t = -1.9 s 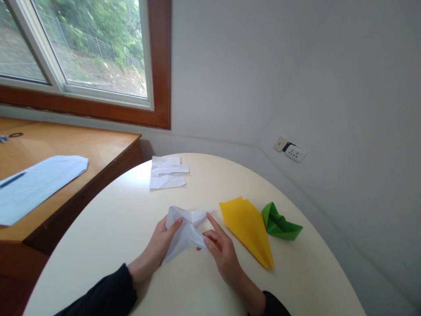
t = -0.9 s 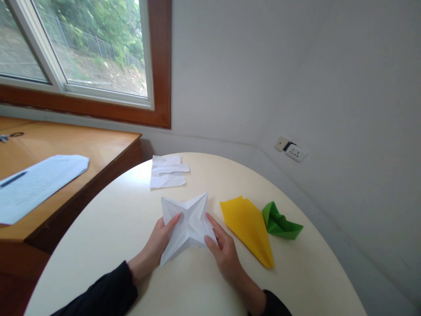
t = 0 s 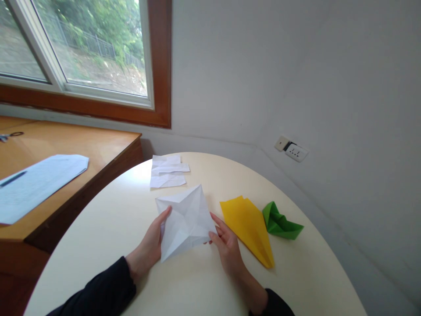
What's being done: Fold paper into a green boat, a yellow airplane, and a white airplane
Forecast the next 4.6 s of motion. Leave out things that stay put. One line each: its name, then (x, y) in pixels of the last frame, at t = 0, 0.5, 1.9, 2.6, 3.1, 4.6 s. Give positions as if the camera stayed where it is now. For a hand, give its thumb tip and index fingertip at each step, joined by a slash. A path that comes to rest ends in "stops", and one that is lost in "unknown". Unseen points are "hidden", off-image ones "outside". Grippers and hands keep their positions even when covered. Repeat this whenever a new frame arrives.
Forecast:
white origami paper: (185, 223) (184, 226) (184, 230) (187, 231) (182, 223) (184, 233)
left hand: (175, 209)/(186, 209) (174, 209)/(185, 209) (176, 210)/(177, 213) (173, 208)/(177, 214) (167, 203)/(177, 203) (166, 229)/(166, 207)
right hand: (209, 231)/(207, 213) (210, 234)/(208, 214) (197, 252)/(200, 223) (201, 246)/(206, 235) (201, 242)/(207, 214) (216, 249)/(214, 236)

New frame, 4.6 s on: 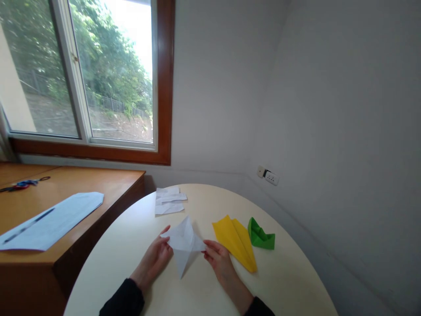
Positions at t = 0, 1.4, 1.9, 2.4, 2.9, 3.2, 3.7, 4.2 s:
white origami paper: (184, 241) (184, 242) (191, 232) (193, 234) (193, 242) (195, 240) (193, 239) (189, 244)
left hand: (171, 239)/(170, 224) (171, 244)/(169, 225) (180, 236)/(183, 226) (184, 235)/(186, 237) (182, 237)/(183, 242) (181, 240)/(183, 238) (182, 242)/(183, 237) (178, 245)/(182, 241)
right hand: (206, 247)/(205, 242) (203, 252)/(201, 245) (208, 244)/(209, 239) (209, 242)/(210, 238) (213, 237)/(214, 229) (210, 239)/(209, 230) (205, 241)/(202, 234) (195, 255)/(197, 237)

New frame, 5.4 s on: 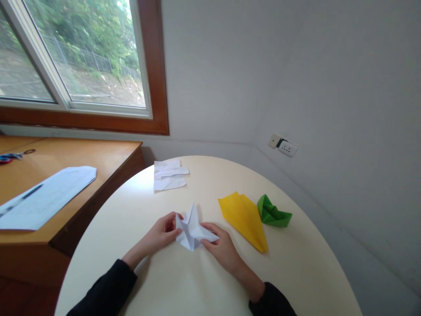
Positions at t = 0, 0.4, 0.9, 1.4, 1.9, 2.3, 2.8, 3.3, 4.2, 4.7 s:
white origami paper: (193, 232) (196, 228) (193, 233) (195, 235) (196, 234) (198, 228) (189, 238) (195, 235) (195, 236) (196, 242)
right hand: (202, 240)/(199, 225) (208, 236)/(207, 222) (208, 238)/(203, 230) (209, 236)/(204, 236) (210, 237)/(202, 235) (214, 239)/(202, 233) (210, 256)/(189, 245) (220, 245)/(221, 237) (207, 247)/(208, 256) (201, 254)/(196, 253)

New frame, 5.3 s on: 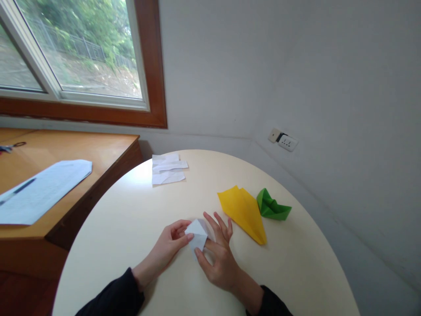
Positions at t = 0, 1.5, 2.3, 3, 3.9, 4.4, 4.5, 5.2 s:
white origami paper: (197, 234) (189, 235) (184, 256) (202, 223) (197, 225) (193, 228) stops
left hand: (196, 234)/(196, 227) (187, 225)/(185, 222) (188, 226)/(185, 225) (186, 233)/(185, 205) (193, 231)/(194, 222) (193, 230)/(196, 231) stops
right hand: (200, 249)/(196, 247) (196, 259)/(197, 231) (195, 253)/(185, 240) (209, 223)/(212, 239) (204, 228)/(205, 237) (203, 231)/(203, 241) (203, 231)/(202, 240) (199, 240)/(197, 234)

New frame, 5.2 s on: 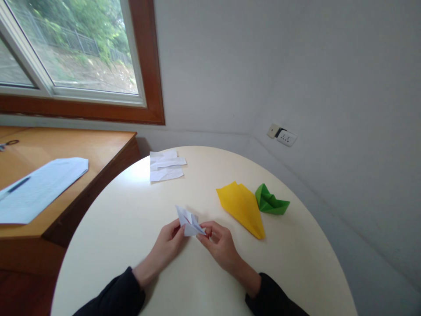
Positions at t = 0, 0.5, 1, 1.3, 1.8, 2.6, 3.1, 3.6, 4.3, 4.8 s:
left hand: (191, 226)/(196, 226) (193, 229)/(197, 237) (192, 227)/(197, 237) (197, 235)/(199, 234) (193, 234)/(197, 234) (196, 238)/(201, 230) (196, 238)/(191, 221) (193, 235)/(189, 210) (191, 232)/(192, 212) (193, 232)/(196, 220)
right hand: (197, 234)/(196, 229) (197, 232)/(197, 236) (197, 232)/(196, 234) (197, 232)/(196, 234) (198, 233)/(201, 231) (199, 232)/(205, 209) (200, 232)/(219, 200) (201, 232)/(211, 206) (200, 235)/(199, 213) (201, 232)/(194, 223)

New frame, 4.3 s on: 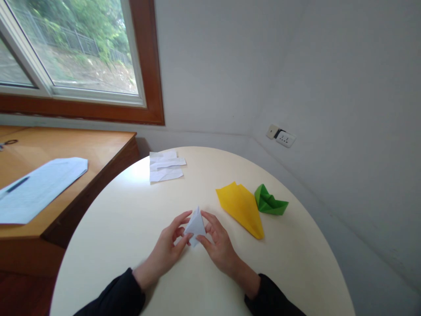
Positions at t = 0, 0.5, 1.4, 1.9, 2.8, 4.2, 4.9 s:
left hand: (191, 232)/(192, 213) (192, 232)/(196, 221) (192, 230)/(193, 230) (192, 230)/(188, 230) (189, 227)/(188, 222) (190, 230)/(193, 229) (186, 229)/(193, 230)
right hand: (199, 235)/(199, 214) (200, 233)/(193, 223) (201, 235)/(189, 238) (207, 241)/(200, 253) (192, 247)/(200, 211) (199, 232)/(194, 223) (208, 227)/(196, 228)

